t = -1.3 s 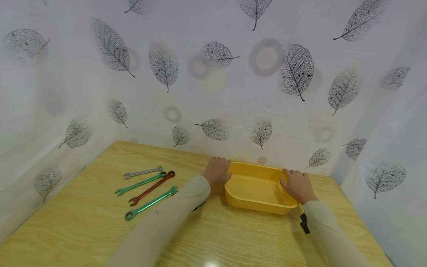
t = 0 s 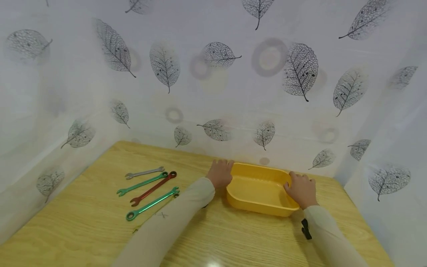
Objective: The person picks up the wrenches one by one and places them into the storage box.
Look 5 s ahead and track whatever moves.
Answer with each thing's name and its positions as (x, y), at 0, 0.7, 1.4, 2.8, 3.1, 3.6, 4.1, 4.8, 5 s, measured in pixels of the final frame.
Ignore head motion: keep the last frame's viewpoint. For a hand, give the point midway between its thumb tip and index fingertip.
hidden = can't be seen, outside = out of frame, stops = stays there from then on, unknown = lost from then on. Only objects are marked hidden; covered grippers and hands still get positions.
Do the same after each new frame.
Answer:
yellow plastic storage box: (262, 190) (262, 191) (261, 197) (258, 204) (256, 207) (255, 211) (254, 213) stops
left hand: (230, 168) (229, 171) (227, 176) (223, 182) (221, 184) (219, 186) (217, 189) (215, 190) (215, 193)
right hand: (288, 180) (290, 182) (289, 186) (286, 194) (285, 196) (284, 200) (284, 201) stops

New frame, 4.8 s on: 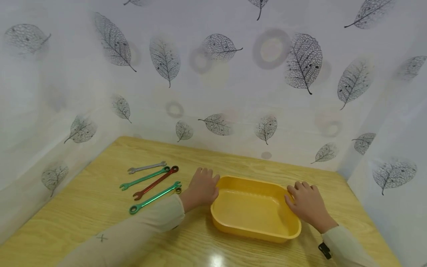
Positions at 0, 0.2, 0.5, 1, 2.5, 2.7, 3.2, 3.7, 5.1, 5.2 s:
yellow plastic storage box: (255, 209) (255, 211) (254, 213) (251, 216) stops
left hand: (216, 185) (216, 187) (214, 189) (211, 192) (187, 196) (189, 194) (186, 199) (185, 200) stops
right hand: (288, 196) (288, 197) (286, 199) (285, 202) stops

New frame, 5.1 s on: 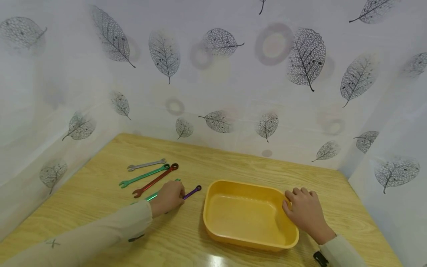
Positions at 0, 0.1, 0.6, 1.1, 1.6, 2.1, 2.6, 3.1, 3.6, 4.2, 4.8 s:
purple wrench: (183, 198) (183, 198) (183, 198) (183, 198) (183, 199) (183, 199) (183, 198) (183, 199) (182, 198) (182, 191) (193, 179)
left hand: (184, 201) (184, 201) (183, 200) (183, 200) (183, 201) (183, 201) (184, 201) (184, 201) (182, 200) (182, 194) (191, 183)

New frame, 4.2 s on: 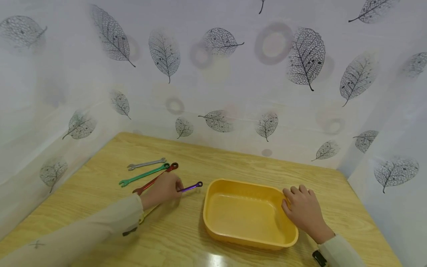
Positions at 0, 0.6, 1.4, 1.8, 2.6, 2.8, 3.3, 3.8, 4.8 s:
purple wrench: (181, 190) (192, 178) (222, 178) (236, 183) (256, 195) (257, 196) (259, 198) (255, 199) (256, 204)
left hand: (181, 193) (191, 182) (219, 182) (235, 186) (254, 198) (255, 199) (257, 200) stops

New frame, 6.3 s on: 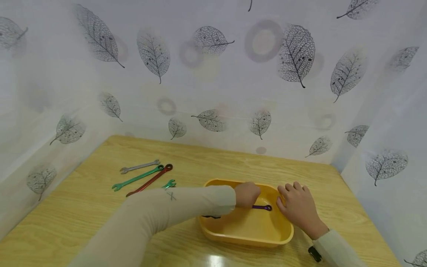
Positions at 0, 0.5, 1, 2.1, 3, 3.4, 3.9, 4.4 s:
left hand: (252, 200) (253, 201) (254, 195) (186, 180) (165, 195) (162, 200) (158, 203) (156, 206)

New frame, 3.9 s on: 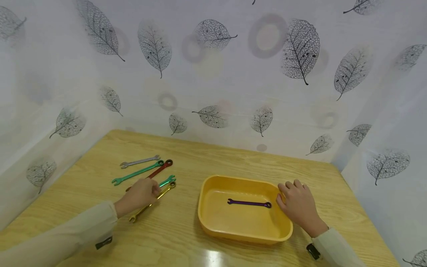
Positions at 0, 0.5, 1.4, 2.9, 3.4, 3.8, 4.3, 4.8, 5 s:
gold wrench: (153, 202) (153, 202) (155, 202) (154, 201) (154, 201) (152, 200) (150, 198) (153, 194) (155, 191)
left hand: (158, 199) (156, 202) (155, 205) (152, 205) (152, 205) (150, 203) (150, 201) (151, 197) (152, 195)

